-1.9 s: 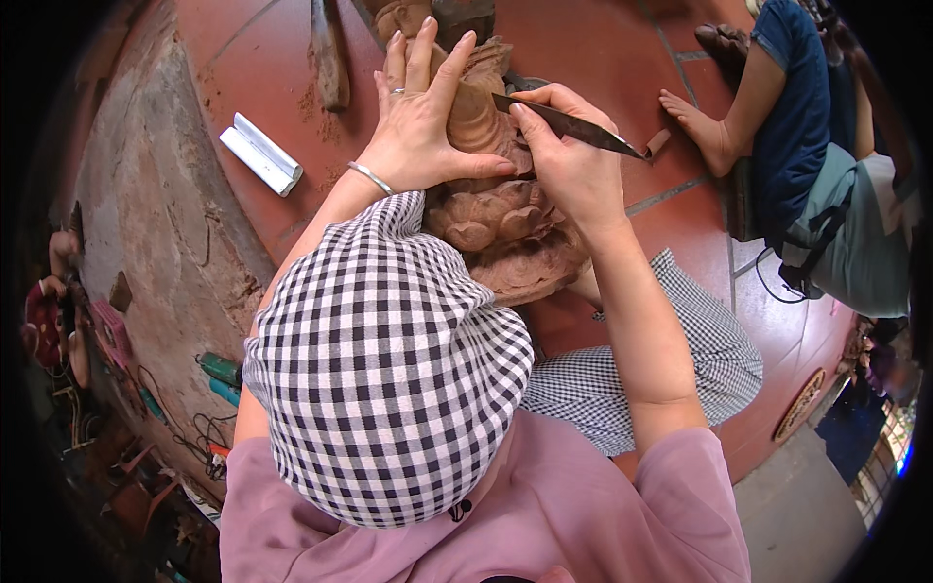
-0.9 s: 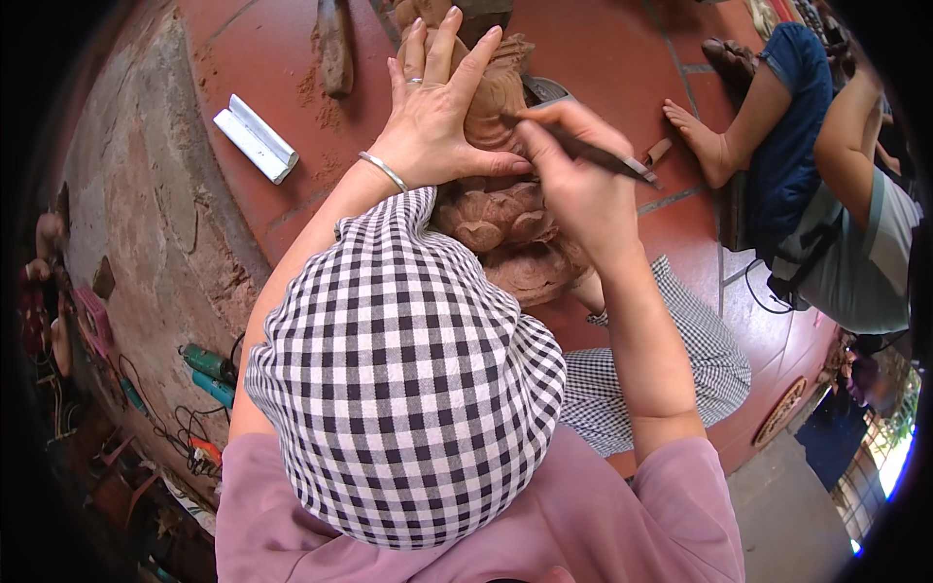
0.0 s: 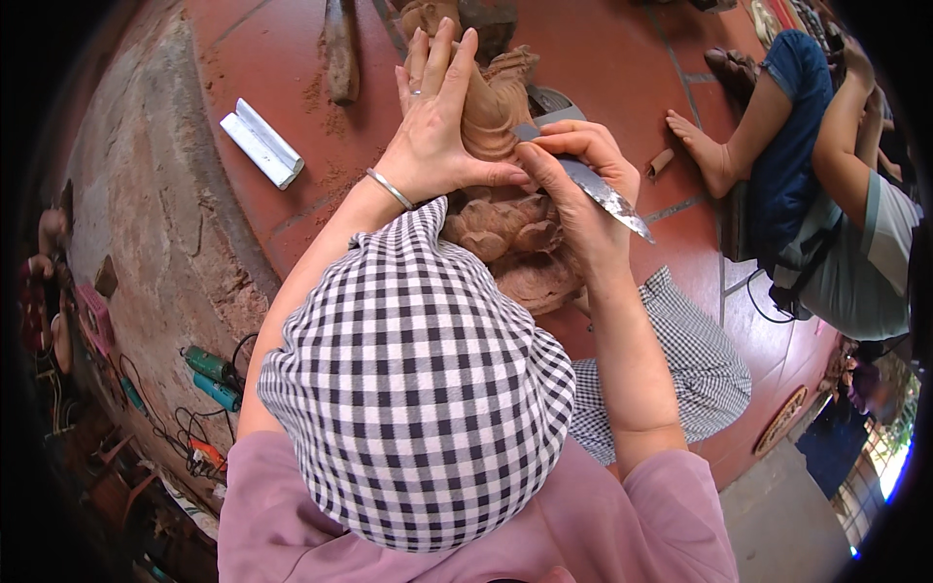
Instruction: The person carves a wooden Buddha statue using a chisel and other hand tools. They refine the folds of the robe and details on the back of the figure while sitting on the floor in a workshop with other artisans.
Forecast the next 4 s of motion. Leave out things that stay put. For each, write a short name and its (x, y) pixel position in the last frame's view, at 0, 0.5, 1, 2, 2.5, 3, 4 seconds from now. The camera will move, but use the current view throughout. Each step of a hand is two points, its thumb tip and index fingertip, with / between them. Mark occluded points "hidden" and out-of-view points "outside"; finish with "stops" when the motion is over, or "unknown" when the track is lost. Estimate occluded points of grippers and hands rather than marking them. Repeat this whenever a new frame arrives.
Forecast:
flat metal carving blade: (588, 181) (570, 144) (537, 152) (572, 138) (581, 146) (615, 157) (596, 155)
wooden Buddha statue: (496, 157) (482, 137) (467, 118) (481, 113) (478, 120) (487, 138) (489, 141)
left hand: (518, 181)/(473, 32) (500, 171)/(437, 48) (433, 138)/(425, 124) (433, 129)/(431, 132) (430, 132)/(430, 140) (420, 125)/(423, 139) (408, 114)/(419, 138)
right hand: (533, 147)/(542, 135) (511, 129)/(520, 131) (487, 131)/(499, 130) (520, 129)/(530, 122) (524, 136)/(528, 129) (559, 131)/(549, 125) (530, 135)/(534, 135)

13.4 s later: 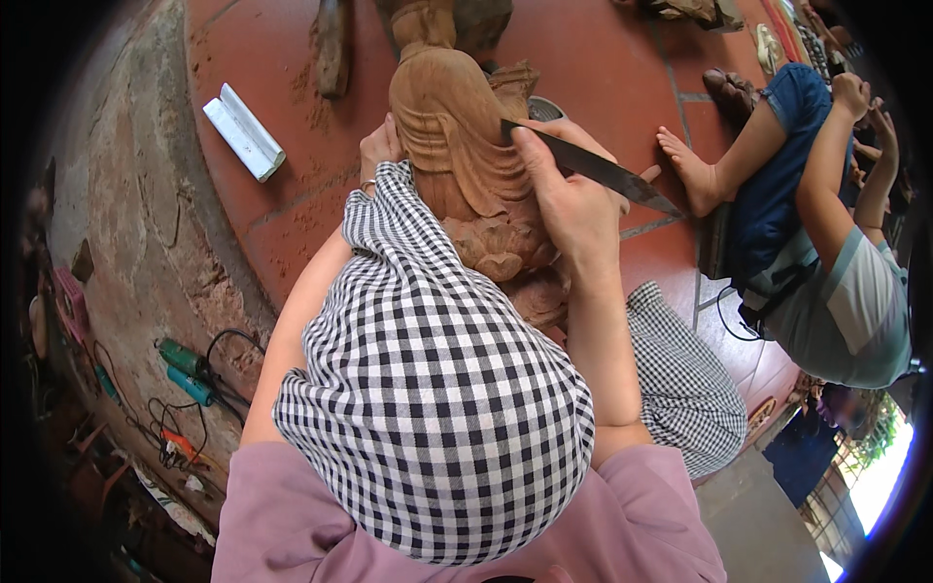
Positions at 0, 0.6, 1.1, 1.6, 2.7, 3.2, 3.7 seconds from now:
flat metal carving blade: (593, 166) (608, 144) (607, 161) (554, 79) (512, 45) (514, 31) (503, 48)
right hand: (519, 136)/(524, 131) (531, 127)/(534, 136) (530, 129)/(537, 131) (499, 121)/(522, 108) (471, 94)/(497, 81) (462, 86)/(494, 77) (461, 87)/(494, 75)

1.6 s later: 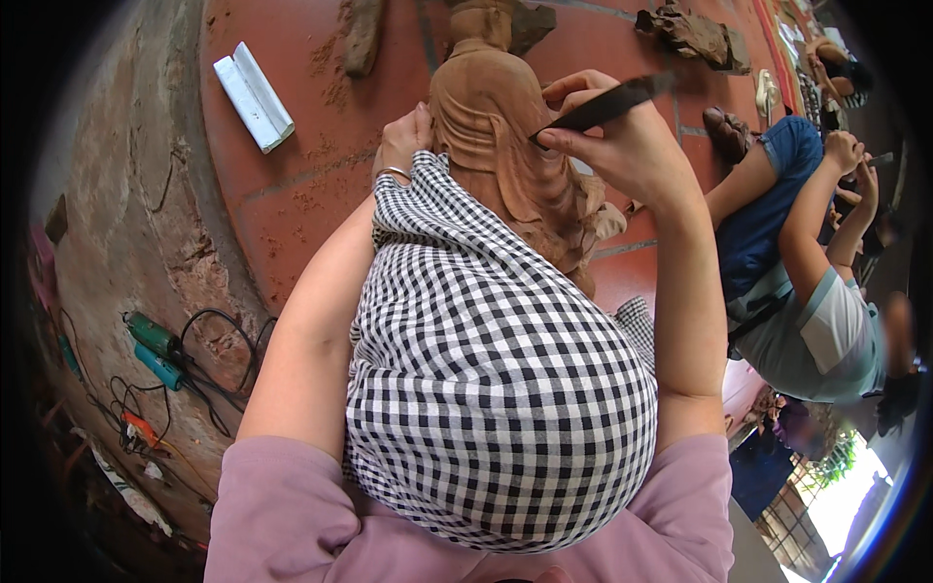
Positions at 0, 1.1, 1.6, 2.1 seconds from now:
flat metal carving blade: (601, 106) (571, 67) (578, 55) (564, 68)
right hand: (544, 134)/(564, 126) (524, 103)/(548, 96) (519, 94)/(546, 92) (519, 95)/(547, 91)

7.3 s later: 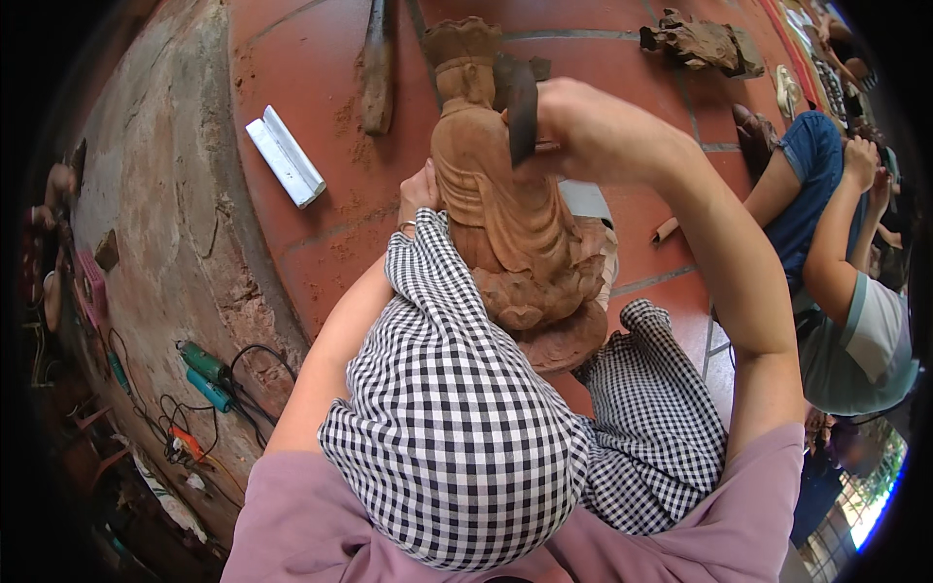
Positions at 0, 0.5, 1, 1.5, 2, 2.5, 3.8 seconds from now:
flat metal carving blade: (522, 114) (500, 49) (508, 75) (474, 38) (445, 47) (537, 24) (552, 80)
wooden Buddha statue: hidden hidden (517, 207) (515, 207) (513, 209) (514, 208) (494, 211)
right hand: (523, 162)/(517, 137) (483, 102)/(501, 99) (501, 135)/(498, 112) (473, 92)/(485, 89) (454, 95)/(466, 95) (502, 56)/(504, 59) (517, 144)/(514, 128)

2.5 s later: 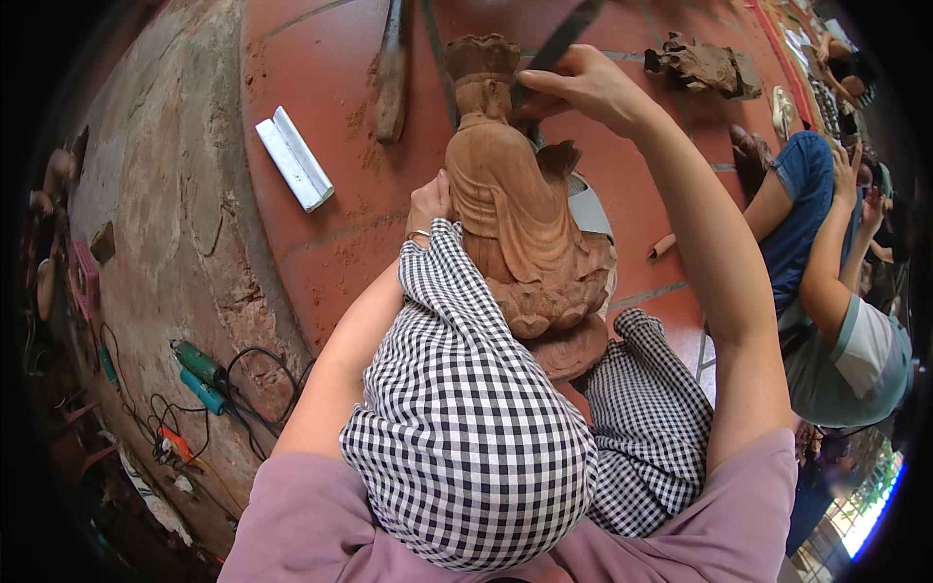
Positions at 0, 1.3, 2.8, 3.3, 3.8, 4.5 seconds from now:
flat metal carving blade: (555, 47) (566, 101) (523, 89) (548, 56) (497, 51) (461, 74)
wooden Buddha statue: (516, 222) (495, 224) (511, 226) (511, 224) (517, 225) (520, 221)
left hand: (440, 169)/(445, 190) (442, 165)/(445, 188) (445, 170)/(448, 192) (439, 169)/(444, 191) (441, 169)/(445, 191) (493, 121)/(477, 115)
right hand: (521, 75)/(521, 77) (531, 161)/(528, 145) (511, 148)/(526, 130) (502, 100)/(514, 106) (482, 115)/(490, 105) (507, 152)/(501, 134)

